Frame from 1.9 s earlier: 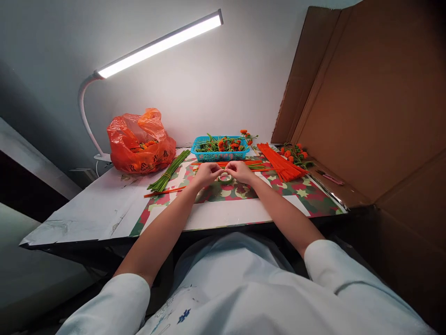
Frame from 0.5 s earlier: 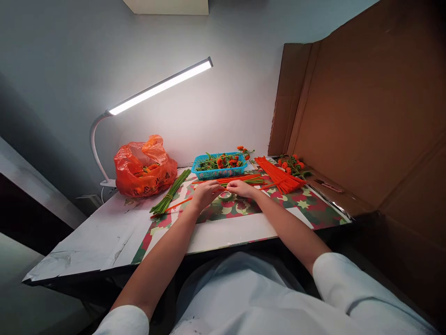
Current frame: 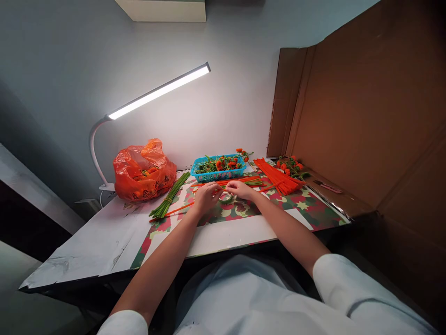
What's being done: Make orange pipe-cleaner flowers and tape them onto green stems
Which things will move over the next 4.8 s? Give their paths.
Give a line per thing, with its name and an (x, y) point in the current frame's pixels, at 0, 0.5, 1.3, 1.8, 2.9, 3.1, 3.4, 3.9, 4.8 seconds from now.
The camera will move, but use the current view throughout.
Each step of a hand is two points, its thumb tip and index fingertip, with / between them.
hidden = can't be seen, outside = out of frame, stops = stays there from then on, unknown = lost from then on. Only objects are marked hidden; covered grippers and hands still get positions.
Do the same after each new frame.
left hand: (223, 190)/(222, 193) (220, 188)/(221, 191) (222, 194)/(222, 197) (220, 196)/(220, 198) (220, 195)/(218, 200) (222, 197)/(219, 202) (221, 195)/(222, 197) (222, 194)/(223, 197) (221, 196)/(221, 199)

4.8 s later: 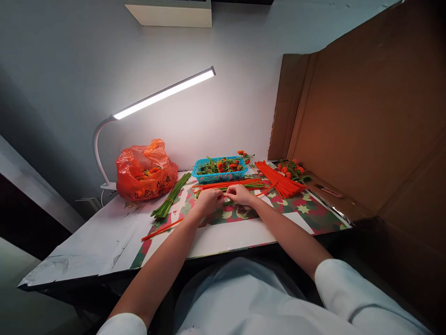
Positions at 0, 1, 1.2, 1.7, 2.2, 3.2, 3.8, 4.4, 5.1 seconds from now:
left hand: (221, 198)/(221, 201) (221, 199)/(220, 202) (220, 200)/(220, 203) (222, 200)/(219, 204) (220, 194)/(221, 196) (222, 186)/(222, 191) (225, 188)/(222, 193) (222, 186)/(218, 191) (221, 187)/(221, 191)
right hand: (225, 195)/(228, 198) (226, 197)/(231, 200) (226, 197)/(229, 200) (225, 197)/(227, 200) (226, 193)/(226, 197) (227, 190)/(230, 193) (223, 193)/(224, 195) (227, 190)/(228, 193) (226, 184)/(225, 186)

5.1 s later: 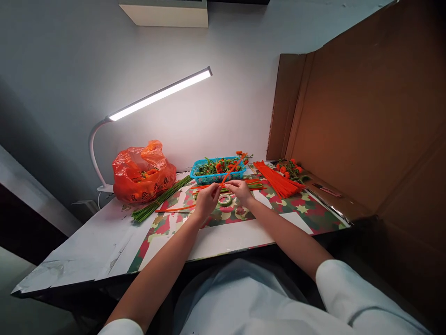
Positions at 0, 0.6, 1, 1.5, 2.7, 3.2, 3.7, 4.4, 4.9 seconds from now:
long orange pipe-cleaner strand: (221, 186) (222, 186) (223, 188) (223, 188) (224, 185) (230, 178) (233, 182) (242, 191) (245, 193)
left hand: (221, 188)/(221, 192) (223, 189)/(220, 197) (222, 190)/(221, 198) (222, 192)/(221, 198) (224, 189)/(221, 196) (210, 185)/(207, 194) (206, 187)/(204, 194) (207, 195)/(206, 196) (206, 185)/(205, 187)
right hand: (225, 185)/(224, 186) (223, 188)/(224, 189) (223, 189)/(226, 192) (224, 190)/(225, 193) (222, 187)/(223, 189) (245, 167)/(246, 173) unknown

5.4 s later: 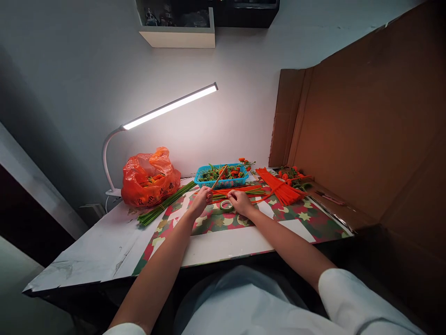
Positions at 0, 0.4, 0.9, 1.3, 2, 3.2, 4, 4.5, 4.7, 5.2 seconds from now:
long orange pipe-cleaner strand: (247, 200) (250, 199) (255, 192) (256, 189) (256, 196) (257, 190) (258, 195) (261, 196) (260, 195) (257, 188)
thin wooden stick: (218, 179) (225, 186) (224, 197) (223, 197) (221, 178) (229, 186) (231, 183) (235, 206) (237, 211) (228, 195)
left hand: (211, 188)/(209, 192) (215, 191)/(210, 196) (225, 204)/(218, 206) (220, 196)/(216, 201) (215, 187)/(208, 193) (218, 192)/(218, 197) (220, 192)/(218, 199) (223, 206)/(220, 215) (224, 210)/(222, 218) (223, 197)/(220, 207)
right hand: (229, 195)/(227, 199) (229, 193)/(228, 198) (225, 194)/(226, 199) (223, 195)/(224, 200) (221, 194)/(224, 200) (227, 194)/(229, 199) (224, 195)/(229, 198) (224, 205)/(229, 204) (224, 207)/(228, 205) (225, 195)/(231, 199)

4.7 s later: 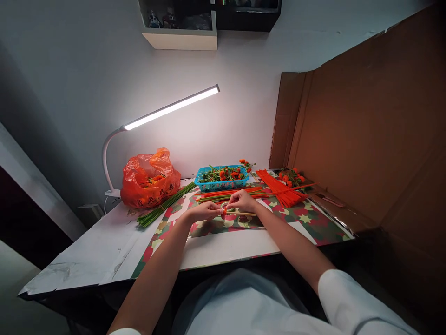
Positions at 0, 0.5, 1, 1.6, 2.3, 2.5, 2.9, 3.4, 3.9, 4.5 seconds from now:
thin wooden stick: (238, 213) (228, 197) (232, 191) (237, 190) (233, 206) (231, 203) (230, 200) (232, 192) (235, 189) (237, 209)
left hand: (224, 212)/(222, 219) (224, 199)/(220, 208) (222, 196)/(220, 204) (223, 195)/(221, 204) (227, 206)/(222, 215) (225, 204)/(222, 213) (225, 202)/(222, 210) (220, 195)/(218, 205) (221, 192)/(219, 203) (227, 208)/(220, 217)
right hand: (224, 208)/(229, 207) (225, 197)/(232, 201) (223, 198)/(226, 203) (228, 199)/(231, 201) (228, 206)/(231, 207) (227, 202)/(230, 205) (226, 197)/(229, 202) (226, 197)/(225, 201) (224, 197)/(227, 204) (227, 205)/(231, 206)

